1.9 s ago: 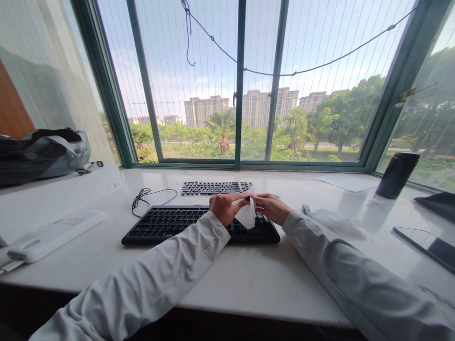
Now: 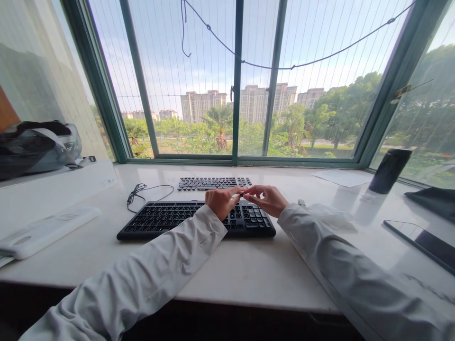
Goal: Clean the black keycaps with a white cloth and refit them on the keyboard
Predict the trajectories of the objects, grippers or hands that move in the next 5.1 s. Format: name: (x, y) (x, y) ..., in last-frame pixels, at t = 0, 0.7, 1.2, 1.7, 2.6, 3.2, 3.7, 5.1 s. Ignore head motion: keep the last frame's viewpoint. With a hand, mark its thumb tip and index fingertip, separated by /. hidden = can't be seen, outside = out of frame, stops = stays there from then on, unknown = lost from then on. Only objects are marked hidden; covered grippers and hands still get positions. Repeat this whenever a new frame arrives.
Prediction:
black keycap: (242, 194) (247, 196) (246, 204) (249, 207) (248, 207) (249, 208) (250, 206) hidden
left hand: (241, 196)/(245, 189) (242, 196)/(245, 192) (242, 203)/(245, 201) (241, 207)/(251, 206) (242, 210)/(250, 207) (241, 207)/(248, 205) (232, 200)/(236, 199) (229, 195)/(229, 198)
right hand: (247, 197)/(245, 195) (248, 199)/(245, 195) (251, 208)/(248, 205) (253, 208)/(249, 206) (250, 205)/(251, 205) (251, 202)/(252, 203) (254, 197)/(254, 198) (253, 182)/(258, 183)

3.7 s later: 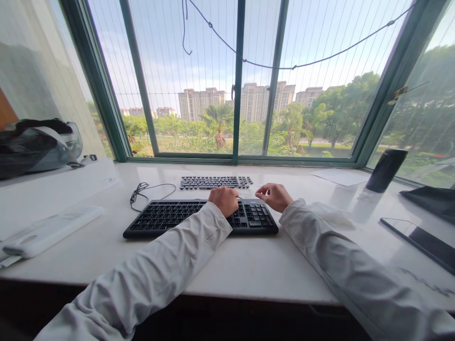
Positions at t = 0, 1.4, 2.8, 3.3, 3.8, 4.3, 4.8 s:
white cloth: hidden hidden (274, 205) (255, 206) (250, 197) stops
black keycap: hidden (253, 183) (243, 194) (243, 192) (244, 191) stops
left hand: (235, 199)/(238, 197) (232, 194)/(231, 196) (246, 197)/(247, 191) (246, 196)/(244, 186) (249, 197)/(245, 185) (250, 194)/(247, 185) (249, 191)/(246, 186)
right hand: (257, 196)/(256, 196) (254, 181)/(259, 182) (267, 199)/(267, 199) (245, 195)/(249, 197) (247, 191)/(247, 194) (249, 190)/(247, 193) (249, 187)/(241, 191)

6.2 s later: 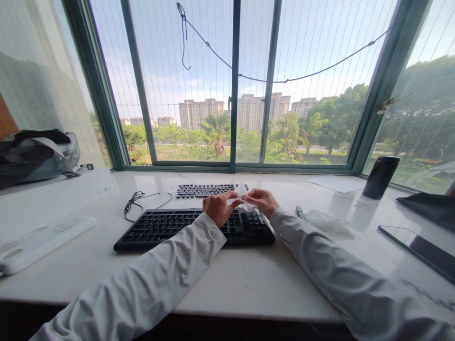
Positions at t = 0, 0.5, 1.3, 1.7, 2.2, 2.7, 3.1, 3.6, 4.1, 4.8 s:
white cloth: (245, 200) (245, 202) (250, 203) (247, 204) (247, 202) (247, 203) (246, 205) (247, 204) (245, 210) (273, 188)
right hand: (244, 198)/(247, 200) (244, 195)/(243, 201) (245, 195)/(242, 203) (244, 198)/(240, 202) (243, 195)/(242, 201) (247, 191)/(242, 199) (244, 194)/(241, 201) (244, 198)/(239, 198) (243, 199)/(240, 203) (266, 191)/(274, 183)

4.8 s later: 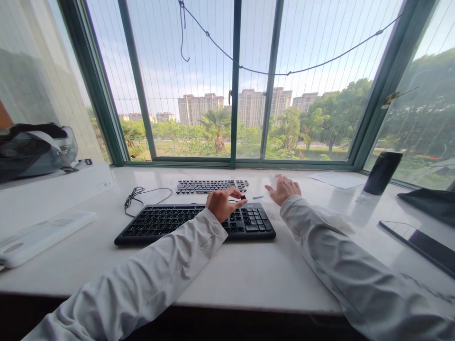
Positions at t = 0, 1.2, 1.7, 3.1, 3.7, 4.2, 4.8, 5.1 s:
white cloth: (274, 183) hidden hidden hidden hidden (268, 209) stops
black keycap: (243, 197) (250, 213) (247, 220) (247, 223) (247, 221) hidden hidden hidden
left hand: (247, 199)/(240, 196) (249, 216)/(253, 212) (246, 221)/(251, 220) (244, 223)/(248, 220) (246, 224)/(242, 226) (237, 201)/(234, 204) (235, 201)/(231, 205) (234, 199)/(230, 203)
right hand: (267, 185)/(275, 177) (250, 212)/(250, 215) (250, 218)/(250, 220) (251, 224)/(249, 220) (249, 224)/(249, 222) (248, 211)/(249, 209) (256, 192)/(259, 198) (251, 183)/(255, 185)

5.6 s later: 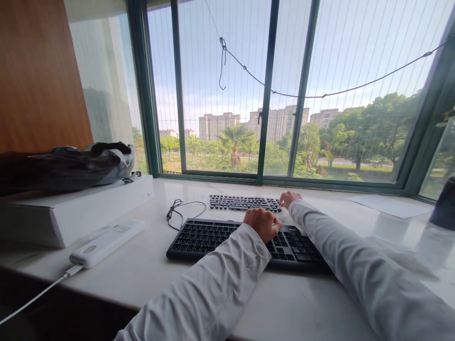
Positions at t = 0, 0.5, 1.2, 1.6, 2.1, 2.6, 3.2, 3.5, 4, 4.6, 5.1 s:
white cloth: (313, 235) (313, 235) (309, 229) (307, 226) (301, 231) (303, 237) (300, 236) (293, 227) (299, 237) (298, 234) (298, 233)
black keycap: (280, 204) (283, 199) (282, 221) (282, 218) (288, 216) (290, 218) (287, 219) (287, 213) (285, 217) hidden hidden
left hand: (279, 220)/(273, 222) (278, 220)/(273, 222) (284, 225)/(285, 217) (283, 222)/(283, 216) (290, 221)/(288, 213) (289, 220)/(289, 215) (288, 223)/(287, 217) (289, 217)/(283, 212) (286, 219)/(284, 217) (284, 218)/(281, 215) (289, 219)/(279, 216)
right hand: (281, 205)/(280, 202) (284, 199)/(284, 199) (284, 219)/(282, 223) (298, 227)/(299, 228) (294, 212)/(284, 211) (294, 216)/(285, 217) (289, 215)/(283, 220) (293, 207)/(285, 211) (291, 215)/(282, 217) (290, 216)/(281, 220) (289, 216)/(281, 216)

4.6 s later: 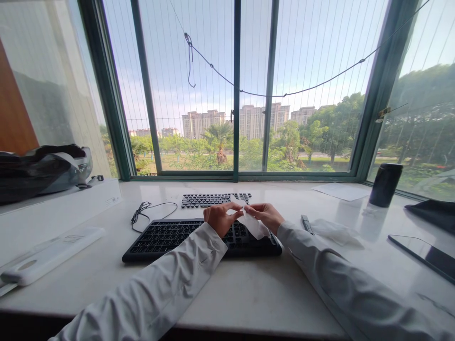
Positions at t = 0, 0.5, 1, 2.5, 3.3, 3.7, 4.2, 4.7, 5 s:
white cloth: (252, 224) (253, 223) (254, 224) (285, 188) hidden hidden hidden hidden hidden
black keycap: hidden hidden hidden (243, 211) (245, 215) (247, 217) (250, 226) (251, 231) (251, 232)
left hand: (243, 210)/(240, 208) (246, 211)/(239, 209) (246, 213)/(240, 213) (245, 213)/(243, 208) (248, 218)/(248, 211) (250, 221)/(246, 215) (250, 227)/(251, 224) (249, 233)/(251, 230) (249, 233)/(251, 231)
right hand: (246, 208)/(242, 213) (245, 208)/(242, 209) (245, 209)/(244, 214) (284, 187)/(284, 186) (248, 215)/(247, 214) (248, 218)/(246, 216) (252, 226)/(248, 225) (253, 232)/(250, 229) (253, 232)/(250, 228)

